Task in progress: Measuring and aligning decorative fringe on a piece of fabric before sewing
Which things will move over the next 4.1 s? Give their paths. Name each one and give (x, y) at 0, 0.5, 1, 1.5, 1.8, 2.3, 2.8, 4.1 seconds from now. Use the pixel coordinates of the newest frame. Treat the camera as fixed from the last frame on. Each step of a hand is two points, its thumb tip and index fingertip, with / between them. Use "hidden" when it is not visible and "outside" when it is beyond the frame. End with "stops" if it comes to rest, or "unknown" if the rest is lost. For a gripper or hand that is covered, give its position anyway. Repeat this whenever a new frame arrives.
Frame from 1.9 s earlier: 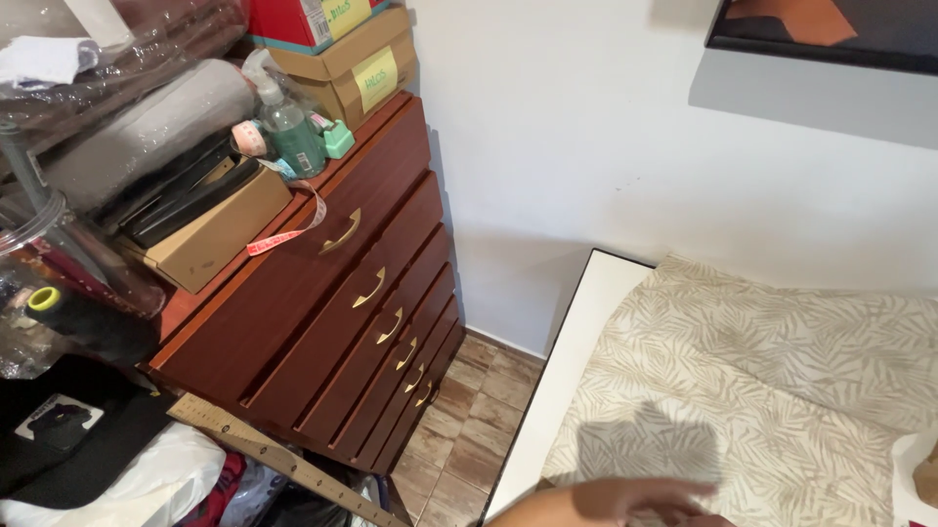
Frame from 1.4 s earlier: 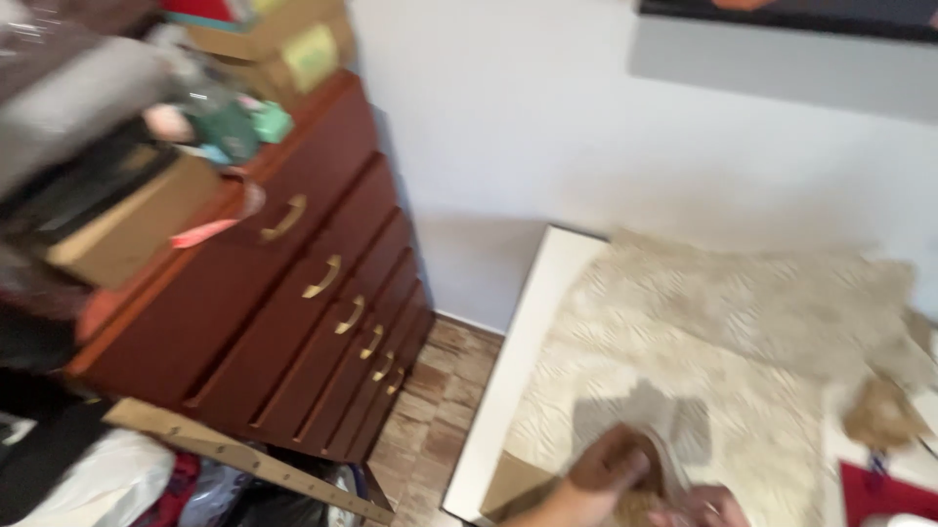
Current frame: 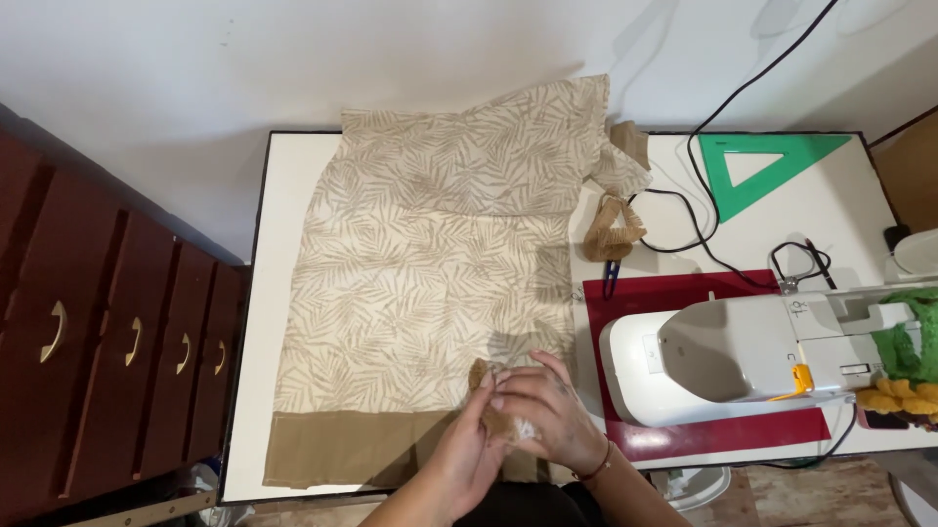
roll of burlap ribbon with white lace: (506, 410) (492, 401) (464, 451) (441, 458) (425, 463) (380, 430) (330, 485) (297, 509)
thin straight pin: hidden hidden hidden hidden hidden hidden (428, 391) (403, 412)
left hand: (489, 378)/(521, 372) (495, 379)/(485, 352) (464, 443)/(487, 404) (448, 525)/(488, 508) (429, 472)/(455, 431) (388, 440)/(421, 392) (330, 481)/(387, 418) (288, 515)/(363, 437)
right hand: (493, 436)/(494, 402) (477, 415)/(471, 371) (582, 303)/(589, 282) (585, 284)/(586, 281) (557, 314)/(554, 313) (452, 370)/(446, 371) (442, 384)/(439, 394) (435, 381)/(423, 395)

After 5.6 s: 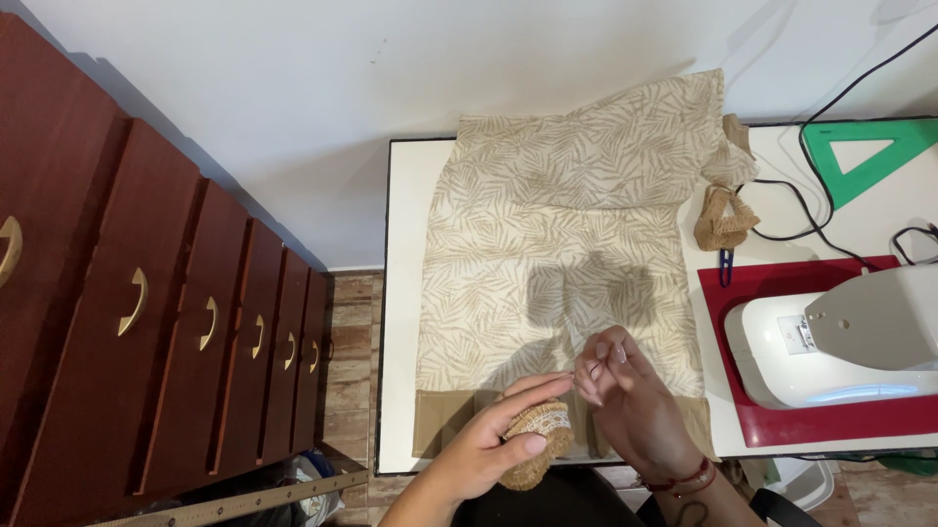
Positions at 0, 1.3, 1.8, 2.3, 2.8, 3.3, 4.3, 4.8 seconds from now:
roll of burlap ribbon with white lace: (533, 442) (542, 451) (553, 451) (561, 428) (568, 435) (565, 424) (545, 411) (484, 339)
left hand: (544, 439)/(569, 385) (551, 438)/(581, 398) (563, 442)/(591, 400) (555, 424)/(573, 377) (576, 446)/(567, 419) (561, 441)/(549, 413) (529, 434)/(530, 418) unknown
right hand: (603, 356)/(607, 361) (640, 344)/(631, 351) (595, 371)/(601, 363) (589, 404)/(569, 361) (574, 474)/(557, 403) (565, 442)/(565, 405) (538, 437)/(565, 360) unknown

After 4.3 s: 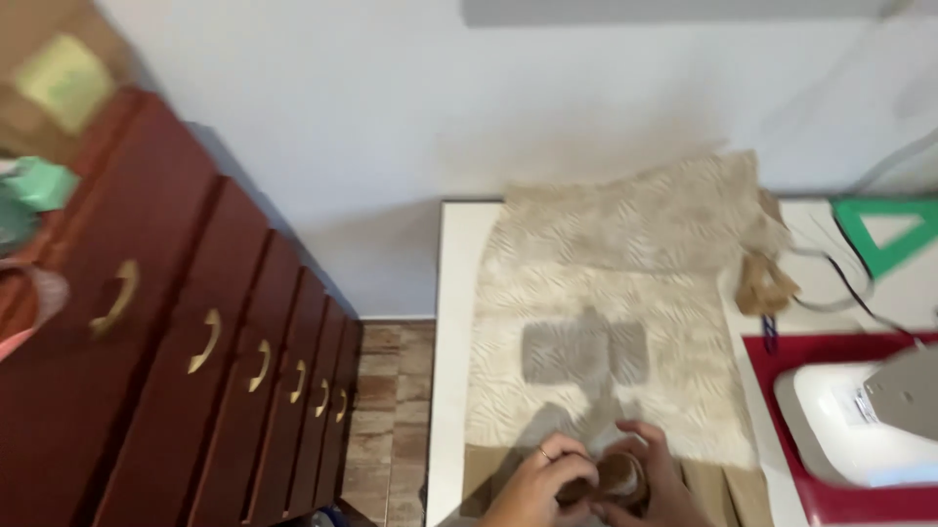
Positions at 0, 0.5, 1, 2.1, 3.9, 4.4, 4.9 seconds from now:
roll of burlap ribbon with white lace: (604, 477) (561, 399) (481, 254) outside hidden hidden hidden
tan jute fringe trim: (762, 284) (762, 284) (762, 284) (762, 284) (762, 284) (753, 274) (746, 359)

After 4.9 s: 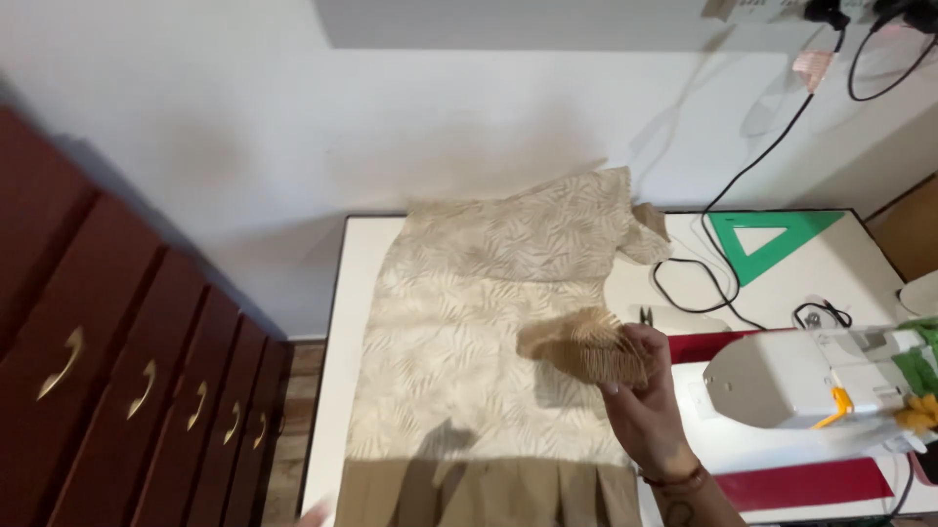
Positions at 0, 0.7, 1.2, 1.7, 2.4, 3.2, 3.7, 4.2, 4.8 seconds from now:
tan jute fringe trim: (586, 348) outside (471, 477) outside outside outside outside outside outside
left hand: (372, 520)/(361, 472) outside outside/(431, 525) outside outside outside outside outside outside
right hand: (605, 380)/(628, 334) outside/(510, 498) (483, 467)/(469, 437) outside outside outside (483, 458)/(478, 461) outside outside

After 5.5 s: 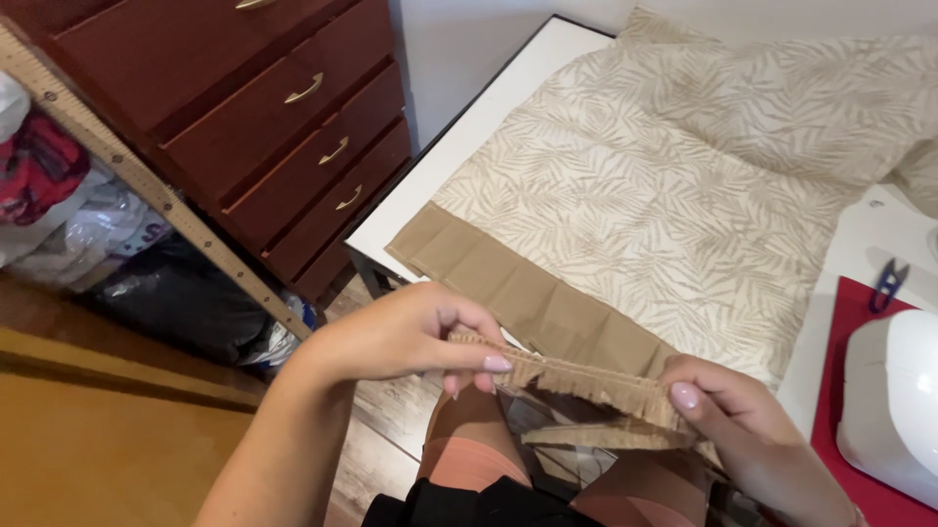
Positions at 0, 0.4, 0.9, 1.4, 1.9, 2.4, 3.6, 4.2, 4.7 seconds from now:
tan jute fringe trim: (586, 385) (551, 373) (570, 345) (538, 363) (574, 321) (561, 308) (575, 321) (566, 317) (581, 326)
left hand: (505, 371)/(494, 382) (435, 335)/(425, 341) (367, 275)/(376, 268) (382, 292)/(401, 274) (424, 213)/(417, 231) (437, 214)/(424, 228) (432, 214)/(417, 220) stops
right hand: (674, 384)/(668, 423) (690, 392)/(677, 419) (789, 435)/(792, 437) (757, 467)/(740, 446) (786, 443)/(764, 439) (716, 412)/(728, 422) (760, 444)/(776, 445) (747, 440)/(772, 438) (755, 444)/(774, 450)

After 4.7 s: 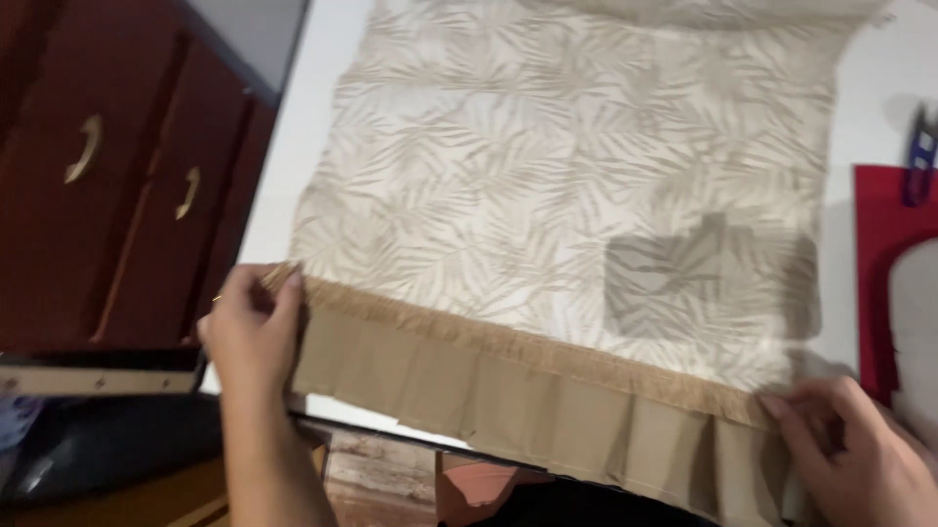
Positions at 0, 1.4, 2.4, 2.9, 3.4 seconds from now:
tan jute fringe trim: (528, 348) (538, 334) (501, 385) outside outside
left hand: (295, 281)/(284, 283) (285, 272)/(283, 288) outside outside unknown
right hand: (772, 406)/(795, 404) (776, 368)/(789, 377) outside/(724, 495) outside outside

